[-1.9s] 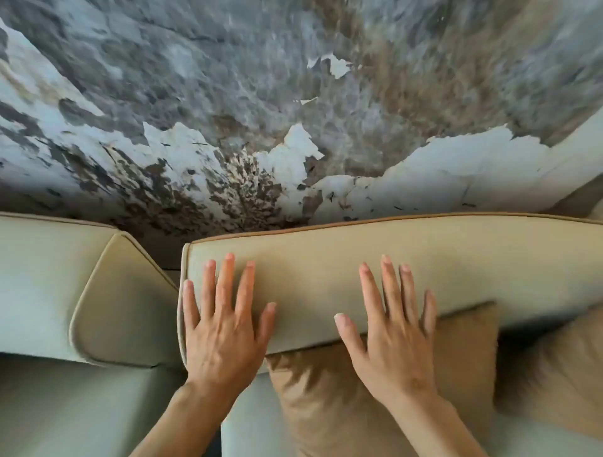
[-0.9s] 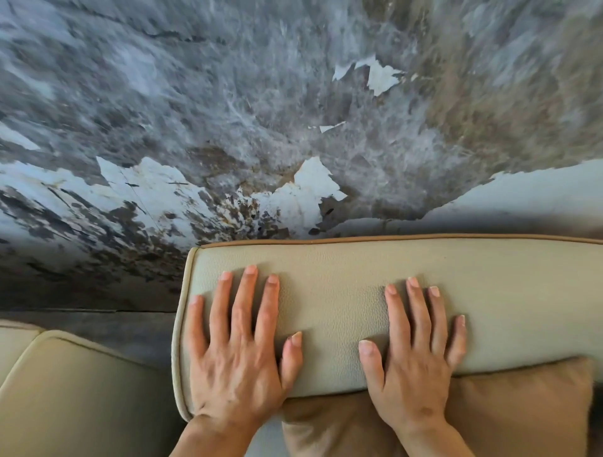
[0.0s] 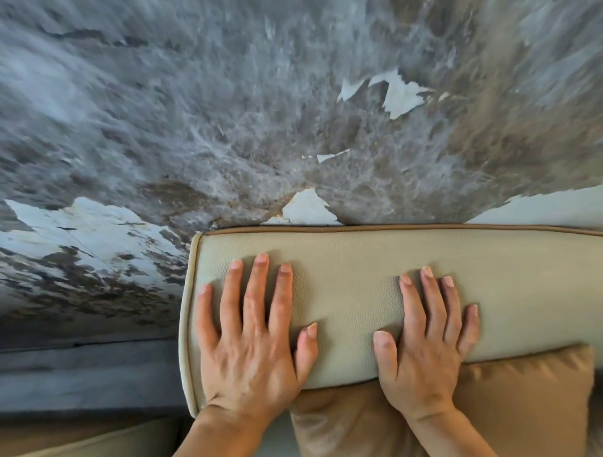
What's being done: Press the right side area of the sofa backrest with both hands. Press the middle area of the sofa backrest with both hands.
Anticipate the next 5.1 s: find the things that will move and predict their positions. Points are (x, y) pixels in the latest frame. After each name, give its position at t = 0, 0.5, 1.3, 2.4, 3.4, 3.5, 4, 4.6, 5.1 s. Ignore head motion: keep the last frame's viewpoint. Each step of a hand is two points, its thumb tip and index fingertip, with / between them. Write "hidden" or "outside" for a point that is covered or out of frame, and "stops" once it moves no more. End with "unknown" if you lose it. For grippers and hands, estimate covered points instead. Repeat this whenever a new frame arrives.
beige leather chaise sofa section with rounded seat: (405, 349) (421, 361) (342, 394) stops

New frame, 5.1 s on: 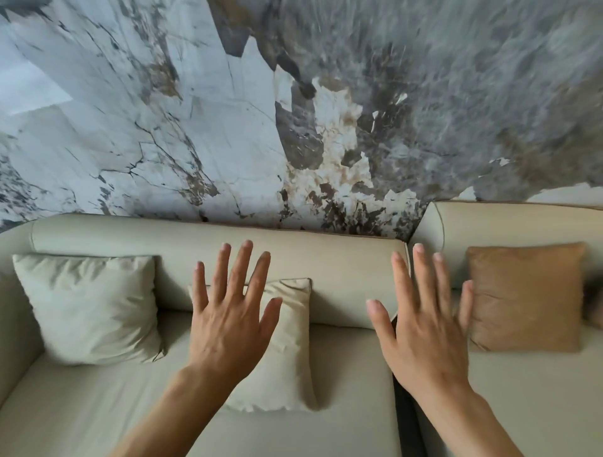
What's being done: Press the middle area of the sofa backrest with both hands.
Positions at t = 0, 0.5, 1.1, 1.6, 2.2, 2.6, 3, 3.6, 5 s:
beige leather sofa section with curved armrest: (179, 353) (179, 353) (308, 246) (305, 231) (301, 221) (302, 223) (304, 230) (217, 325) (217, 325)
left hand: (276, 301)/(261, 259) (301, 277)/(295, 254) (305, 254)/(298, 234) (305, 240)/(297, 221) (303, 232)/(296, 213) (304, 231)/(296, 212) (303, 229)/(294, 213) (278, 234)/(266, 202) unknown
right hand: (376, 298)/(403, 256) (342, 280)/(355, 261) (332, 247)/(341, 231) (330, 232)/(337, 218) (328, 222)/(334, 209) (328, 223)/(334, 209) (327, 225)/(334, 209) (324, 229)/(343, 202) unknown

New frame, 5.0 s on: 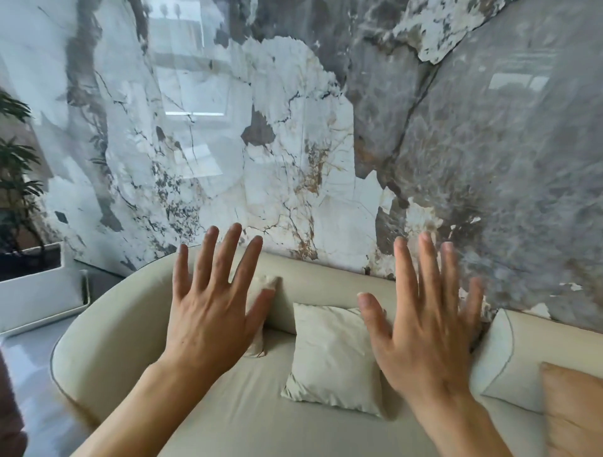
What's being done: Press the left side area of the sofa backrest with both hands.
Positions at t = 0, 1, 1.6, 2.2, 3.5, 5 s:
beige leather sofa section with curved armrest: (264, 386) (264, 386) (264, 386) (264, 386) (247, 299) (235, 350)
left hand: (265, 287)/(251, 240) (106, 233)/(103, 205) (145, 211)/(146, 195) (188, 244)/(190, 235) (219, 259)/(220, 248) (196, 242)/(199, 233)
right hand: (368, 288)/(407, 238) (165, 227)/(196, 203) (174, 206)/(198, 193) (207, 240)/(223, 234) (232, 265)/(243, 252) (211, 248)/(224, 239)

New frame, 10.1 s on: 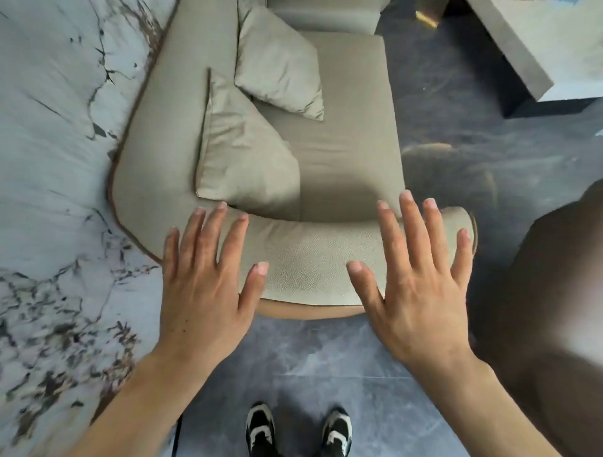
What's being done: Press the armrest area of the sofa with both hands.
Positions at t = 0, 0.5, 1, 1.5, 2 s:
beige leather sofa section with curved armrest: (301, 165) (301, 165) (307, 202) (305, 159) (308, 143)
left hand: (256, 260)/(236, 218) (270, 263)/(260, 239) (274, 250)/(268, 228) (278, 203)/(272, 186) (280, 186)/(274, 171)
right hand: (352, 258)/(383, 208) (319, 276)/(337, 248) (322, 261)/(337, 233) (326, 214)/(339, 190) (325, 195)/(338, 173)

